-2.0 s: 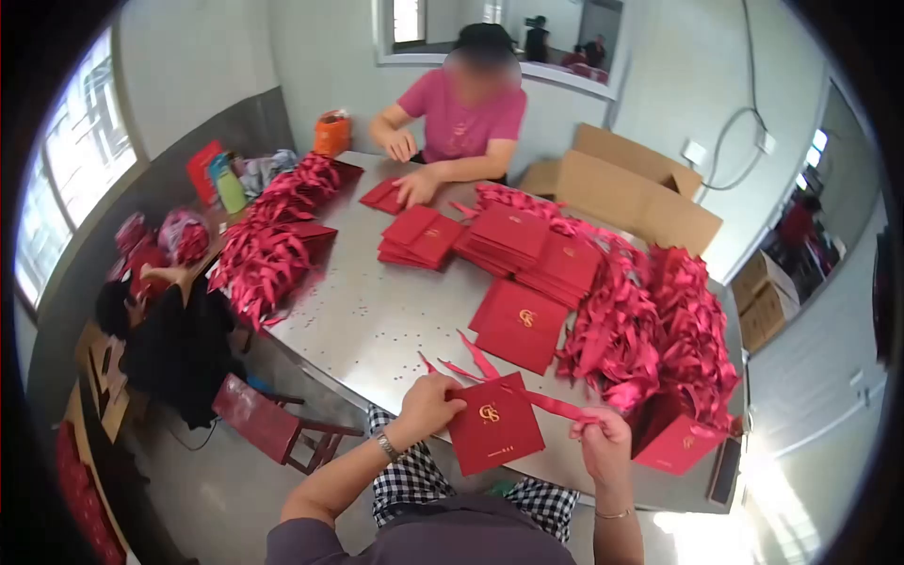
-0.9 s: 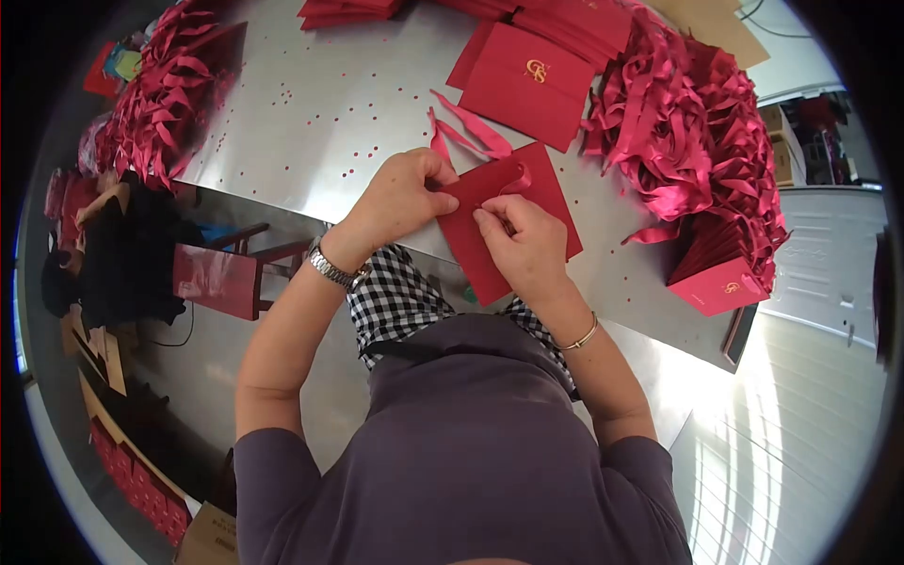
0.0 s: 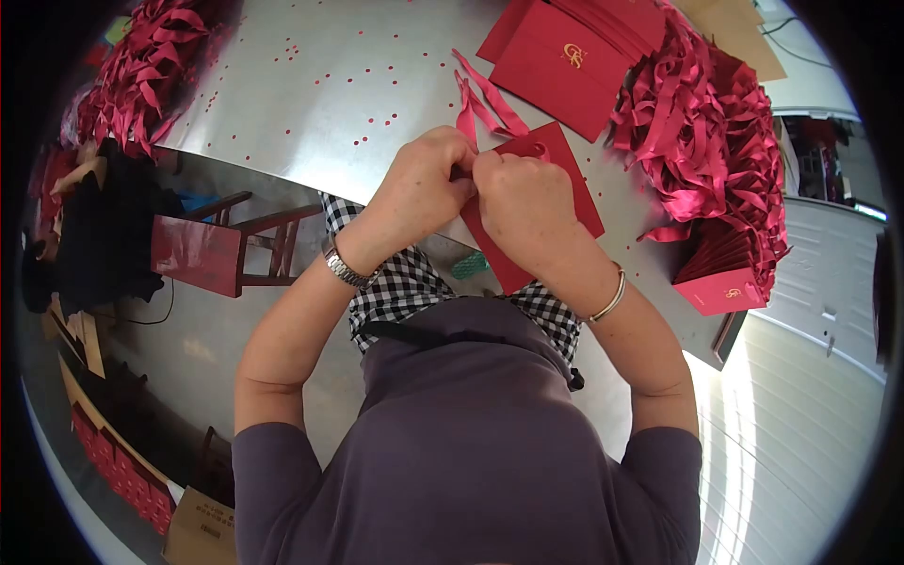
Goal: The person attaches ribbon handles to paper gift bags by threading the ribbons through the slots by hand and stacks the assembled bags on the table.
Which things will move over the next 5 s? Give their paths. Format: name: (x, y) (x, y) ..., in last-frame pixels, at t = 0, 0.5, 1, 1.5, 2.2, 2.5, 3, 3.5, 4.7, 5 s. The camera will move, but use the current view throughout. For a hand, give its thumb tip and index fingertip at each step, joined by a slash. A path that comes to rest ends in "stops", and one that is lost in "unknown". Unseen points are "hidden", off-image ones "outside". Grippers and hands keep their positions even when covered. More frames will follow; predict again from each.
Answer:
red paper gift bag: (534, 206) (529, 199) (532, 199) (529, 197) (528, 197) (530, 195) (538, 202) (565, 238) (728, 315) (733, 310)
pink satin ribbon: (537, 150) (526, 133) (548, 161) (527, 220) (502, 158) (497, 158) (497, 169) (541, 201) (740, 304) (743, 298)
left hand: (468, 185)/(467, 169) (472, 154)/(481, 151) (468, 169)/(475, 165) (463, 161)/(468, 159) (419, 60)/(429, 30) (470, 117)/(474, 112) (467, 109)/(465, 102) (518, 294)/(513, 289) (708, 313)/(710, 266) (716, 310)/(731, 273)
right hand: (487, 185)/(494, 183) (479, 182)/(499, 163) (517, 209)/(523, 177) (524, 254)/(565, 193) (530, 259)/(556, 202) (531, 258)/(556, 203) (542, 265)/(564, 211) (564, 302)/(596, 251) (735, 328)/(751, 321) (758, 323)/(758, 302)

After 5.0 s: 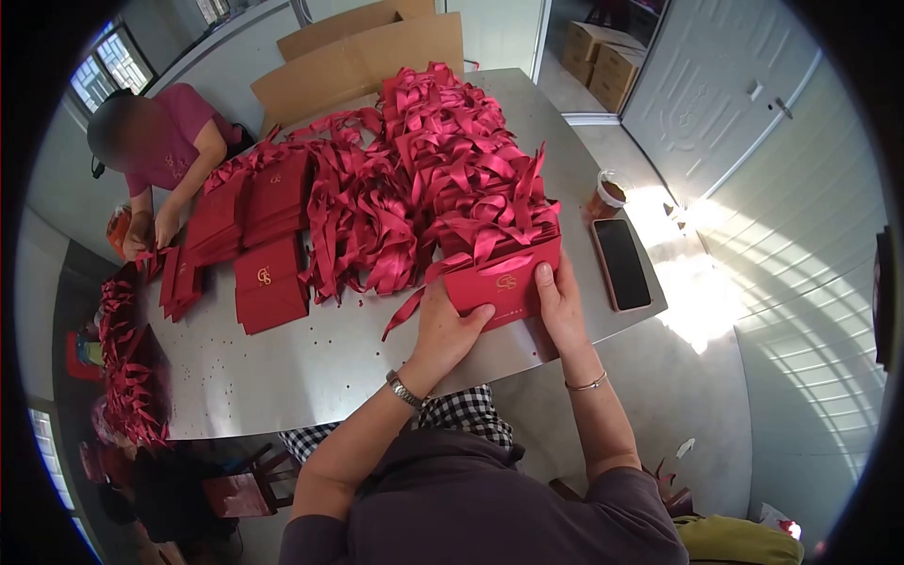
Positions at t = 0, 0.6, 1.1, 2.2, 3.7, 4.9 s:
red paper gift bag: (503, 288) (508, 296) (507, 298) (499, 276) (509, 266) (509, 273)
pink satin ribbon: (503, 266) (511, 273) (513, 278) hidden (514, 248) (508, 247)
row of red gift bags with ribbon handles: (469, 162) (469, 162) (473, 175) (486, 176) (481, 163) (463, 156)
pile of pink satin ribbons: (360, 212) (360, 212) (360, 212) (360, 212) (342, 212) (338, 221)
left hand: (485, 310)/(459, 269) (480, 328)/(452, 282) (376, 121)/(358, 126) (432, 101)/(423, 106) (421, 176)/(416, 170) (278, 181)/(277, 166)
right hand: (542, 263)/(548, 236) (545, 302)/(591, 267) (462, 348)/(529, 302) (446, 309)/(496, 264) (455, 294)/(516, 256) (397, 341)/(393, 304)

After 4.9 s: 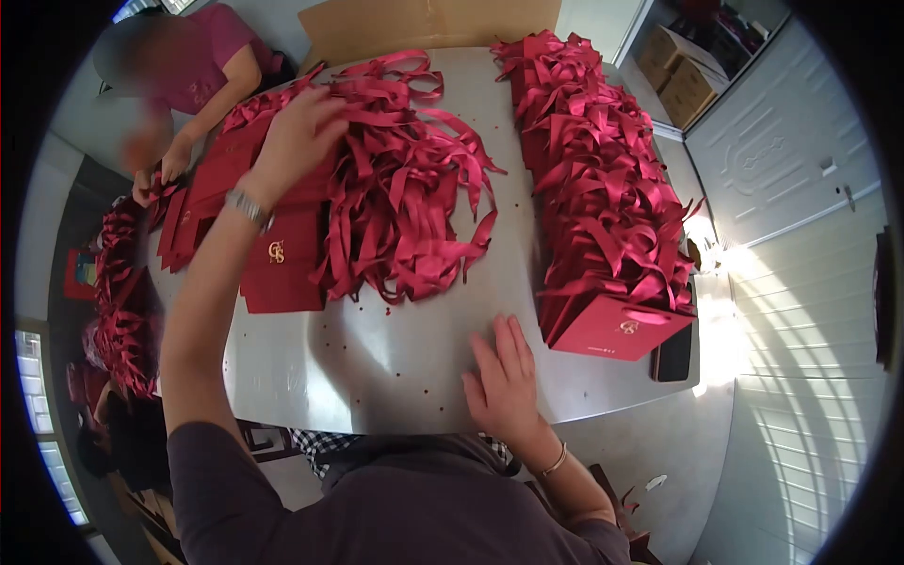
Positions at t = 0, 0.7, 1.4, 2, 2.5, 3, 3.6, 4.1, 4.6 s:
red paper gift bag: (284, 260) (294, 258) (286, 352) (303, 378) (314, 391) (318, 393) (316, 396) (318, 397) (315, 409)
pink satin ribbon: hidden hidden (314, 303) (364, 283) (328, 340) (335, 337) (326, 342) (328, 338) (319, 345)
pile of pink satin ribbons: (403, 191) (391, 197) (393, 217) stops
left hand: (338, 126)/(339, 105) (265, 269)/(249, 254) (263, 323)/(249, 298) (275, 348)/(271, 337) (299, 361)/(300, 346) (299, 359)/(301, 346) (293, 362)/(299, 351) (295, 364)/(298, 350) (281, 369)/(296, 366)
right hand: (469, 375)/(477, 335) (413, 186)/(442, 156) (330, 346)/(315, 328) (362, 325)/(382, 314) (305, 367)/(314, 363) (310, 361)/(324, 365) (302, 364)/(318, 376) (301, 362)/(317, 366) (296, 381)/(307, 381)

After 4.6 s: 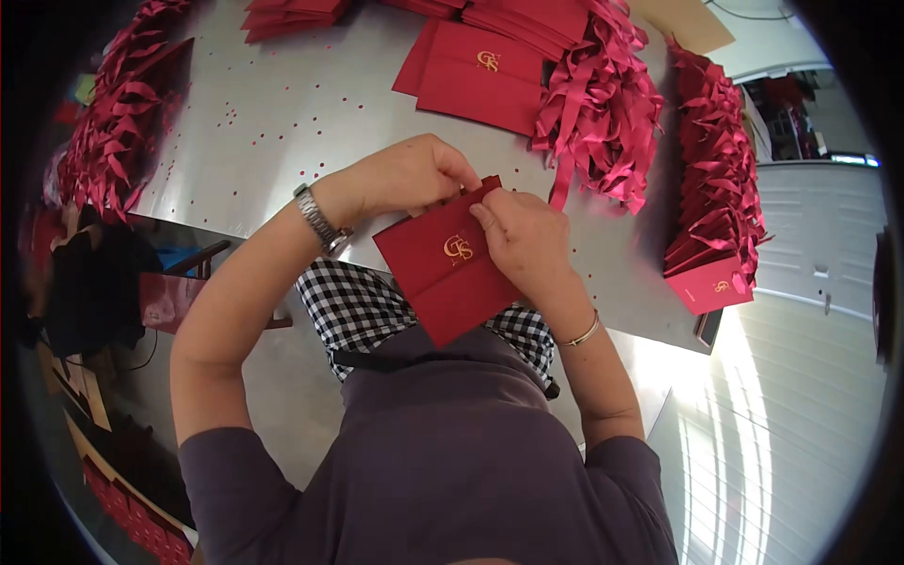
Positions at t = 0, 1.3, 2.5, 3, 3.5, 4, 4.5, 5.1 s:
red paper gift bag: (455, 258) (463, 243) (458, 243) (453, 248) (443, 246) (453, 228) (462, 238) (455, 233)
pink satin ribbon: (561, 184) (487, 208) (481, 194) (475, 194) (436, 161) (424, 143) (456, 169) (483, 249)
left hand: (454, 192)/(468, 197) (403, 242)/(395, 219) (406, 209)/(403, 194) (400, 215)/(402, 209) (390, 212)/(391, 201) (384, 204)/(396, 195) (403, 213)/(413, 208) (391, 196)/(394, 195)
right hand: (472, 213)/(493, 218) (466, 270)/(469, 258) (459, 261)/(458, 247) (422, 223)/(442, 232) (412, 215)/(430, 222) (410, 214)/(430, 200) (408, 233)/(434, 211) (472, 289)/(520, 207)

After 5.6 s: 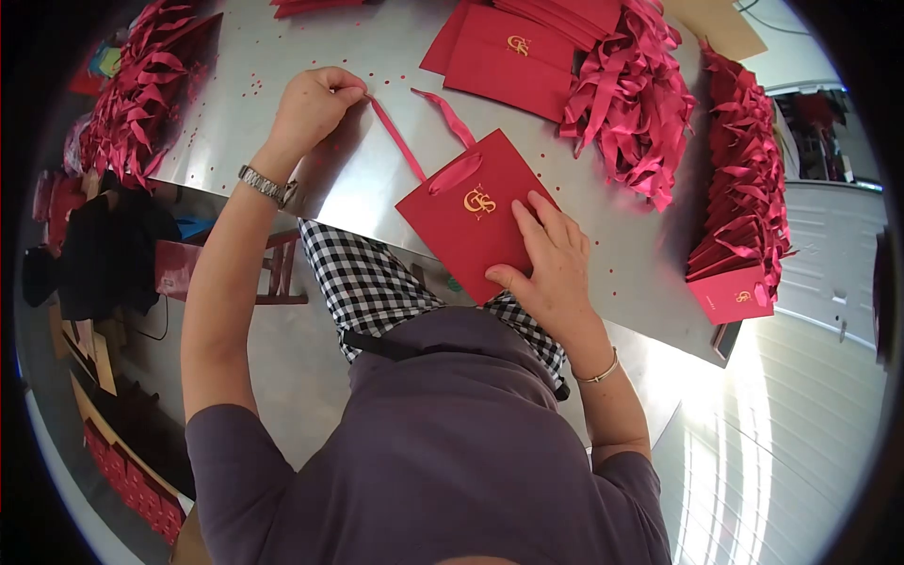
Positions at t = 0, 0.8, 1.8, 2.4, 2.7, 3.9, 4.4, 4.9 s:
red paper gift bag: (479, 215) (481, 214) (493, 226) (491, 223) (489, 223) (487, 208) (486, 206) (463, 190)
pink satin ribbon: (452, 172) (465, 177) (485, 193) (468, 181) (464, 180) (457, 166) (458, 160) (441, 93)
left hand: (359, 94)/(359, 87) (298, 133)/(292, 117) (295, 128)/(287, 115) (296, 146)/(296, 134) (297, 146)/(295, 134) (410, 161)/(417, 158) (412, 156)/(412, 156) (456, 143)/(452, 122)
right hand: (490, 274)/(520, 206) (500, 252)/(528, 198) (501, 262)/(526, 215) (501, 271)/(532, 215) (504, 268)/(533, 216) (491, 265)/(507, 211) (489, 265)/(506, 211) (520, 221)/(534, 181)

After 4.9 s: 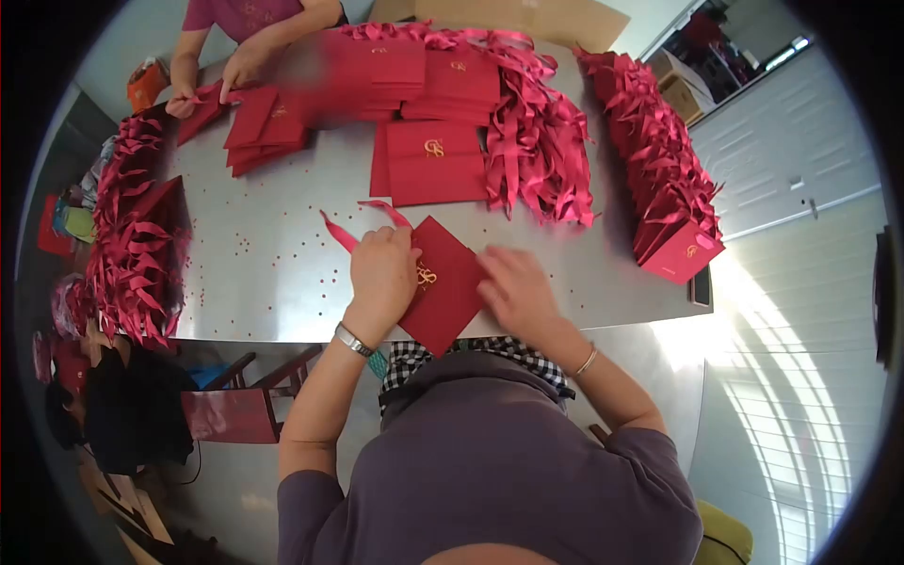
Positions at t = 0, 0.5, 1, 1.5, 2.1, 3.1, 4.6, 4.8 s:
red paper gift bag: (435, 282) (432, 273) (382, 279) (410, 291) (433, 310) (441, 325) (450, 324) (449, 325)
pink satin ribbon: (393, 216) (412, 203) (355, 200) (363, 209) (396, 223) (383, 230) (392, 244) (392, 246)
pink satin ribbon: hidden hidden (513, 180) (520, 184) (505, 228) (484, 236) (397, 276) (396, 278)
left hand: (417, 250)/(408, 235) (412, 234)/(407, 222) (296, 270)/(295, 248) (388, 255)/(375, 234) (418, 270)/(414, 257) (419, 274)/(423, 267) (338, 281)/(341, 271) (338, 278)/(340, 272)
right hand: (484, 288)/(482, 256) (524, 220)/(517, 212) (526, 229)/(516, 222) (524, 234)/(513, 228) (434, 268)/(435, 262) (430, 279)/(429, 264) stops

